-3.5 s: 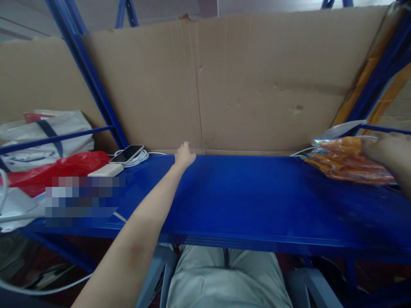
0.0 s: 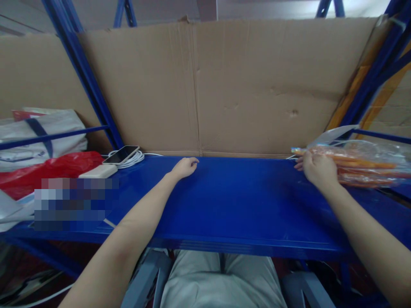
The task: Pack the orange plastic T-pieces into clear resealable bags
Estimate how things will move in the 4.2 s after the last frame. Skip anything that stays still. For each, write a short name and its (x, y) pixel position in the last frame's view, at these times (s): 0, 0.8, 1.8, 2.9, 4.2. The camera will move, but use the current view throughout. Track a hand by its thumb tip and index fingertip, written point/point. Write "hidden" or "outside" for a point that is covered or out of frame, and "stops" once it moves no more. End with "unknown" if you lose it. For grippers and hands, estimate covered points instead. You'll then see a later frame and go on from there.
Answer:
clear plastic bag with colorful header: hidden (251, 175) (242, 162) (246, 155) (249, 154)
bunch of orange plastic T-pieces: hidden (246, 176) (242, 164) (246, 157) (247, 159)
left hand: (194, 164)/(199, 162) (199, 165)/(203, 163) (222, 160)/(226, 161) (234, 154)/(232, 153) (233, 154)/(239, 155)

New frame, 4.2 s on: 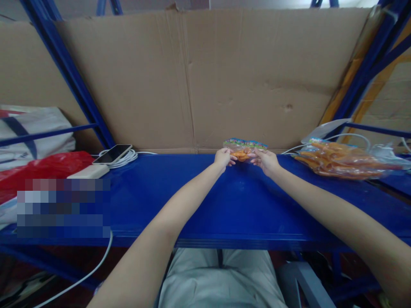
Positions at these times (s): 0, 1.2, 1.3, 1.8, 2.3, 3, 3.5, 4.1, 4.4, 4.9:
clear plastic bag with colorful header: (244, 151) (244, 139) (242, 136) (238, 142) (234, 125) (221, 135) (223, 157) (223, 163) (220, 167) (241, 139)
left hand: (228, 151)/(234, 151) (228, 136)/(224, 138) (225, 135)/(222, 136) (224, 148)/(228, 149) (221, 138)/(219, 139) (198, 133)/(198, 132) (205, 150)/(206, 151) (204, 147)/(204, 154) (203, 146)/(204, 154) (199, 142)/(218, 158)
right hand: (252, 148)/(253, 149) (254, 123)/(255, 124) (254, 128)/(256, 126) (248, 141)/(250, 140) (246, 123)/(249, 124) (243, 137)/(241, 140) (237, 157)/(241, 154) (238, 152)/(241, 158) (236, 157)/(234, 159) (254, 141)/(254, 146)

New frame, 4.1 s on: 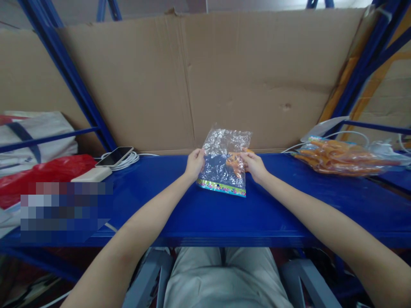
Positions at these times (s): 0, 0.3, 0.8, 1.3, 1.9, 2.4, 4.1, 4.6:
clear plastic bag with colorful header: (224, 163) (221, 167) (241, 139) (231, 143) (235, 141) (230, 165) (141, 165) (142, 157)
left hand: (205, 147)/(205, 155) (204, 146)/(205, 154) (200, 142)/(219, 157) (230, 170)/(227, 174) (222, 165)/(220, 166) (218, 159)/(214, 142) (166, 160)/(161, 158) unknown
right hand: (238, 152)/(242, 157) (237, 156)/(235, 158) (254, 140)/(255, 145) (255, 146)/(249, 148) (263, 144)/(261, 144) (253, 142)/(252, 147) (226, 174)/(228, 176) (226, 175)/(228, 177)

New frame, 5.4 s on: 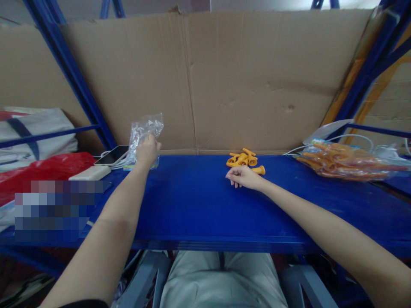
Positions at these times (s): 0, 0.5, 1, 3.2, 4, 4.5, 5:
clear plastic bag with colorful header: (144, 141) hidden hidden (141, 160) stops
clear plastic bag with colorful header: (345, 157) (345, 157) (345, 157) (354, 156) (214, 151) (222, 158) (226, 157)
bunch of orange plastic T-pieces: (336, 156) (336, 156) (336, 156) (354, 156) (215, 151) (224, 157) (225, 159)
right hand: (226, 176)/(228, 179) (226, 177)/(228, 179) (228, 176)/(229, 179) (329, 146)/(323, 149) (234, 137)/(238, 149) (235, 151)/(232, 154) (230, 161)/(228, 162)

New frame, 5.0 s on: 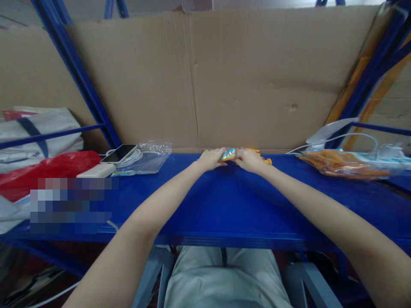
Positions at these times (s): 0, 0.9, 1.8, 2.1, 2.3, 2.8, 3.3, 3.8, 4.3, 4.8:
clear plastic bag with colorful header: (229, 156) (230, 156) (227, 145) (228, 143) (228, 147) (231, 145) (228, 145) (228, 152) stops
left hand: (225, 164)/(225, 151) (214, 162)/(211, 161) (214, 139)/(217, 143) (218, 138)/(219, 139) (222, 147)/(222, 146) (226, 149)/(227, 153) (223, 152)/(221, 147) (217, 153)/(220, 156) (218, 155)/(220, 153) (213, 149)/(217, 152)

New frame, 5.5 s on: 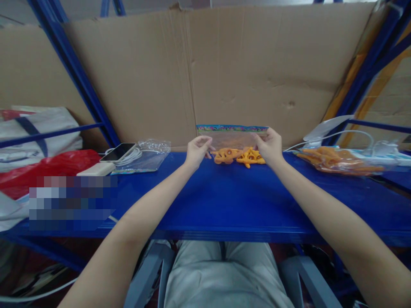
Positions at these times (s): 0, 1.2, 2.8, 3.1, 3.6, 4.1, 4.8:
clear plastic bag with colorful header: (231, 141) (218, 149) (224, 149) (223, 156) (234, 142) (235, 139) (241, 139)
left hand: (214, 136)/(212, 139) (204, 140)/(204, 142) (200, 141)/(202, 143) (198, 137)/(200, 144) (219, 150)/(215, 156) (220, 155)/(214, 160) (223, 156)/(214, 167)
right hand: (249, 131)/(252, 131) (244, 153)/(237, 158) (244, 142)/(246, 145) (239, 143)/(243, 147) (254, 140)/(256, 144) (254, 137)/(257, 142) (256, 135)/(254, 143)

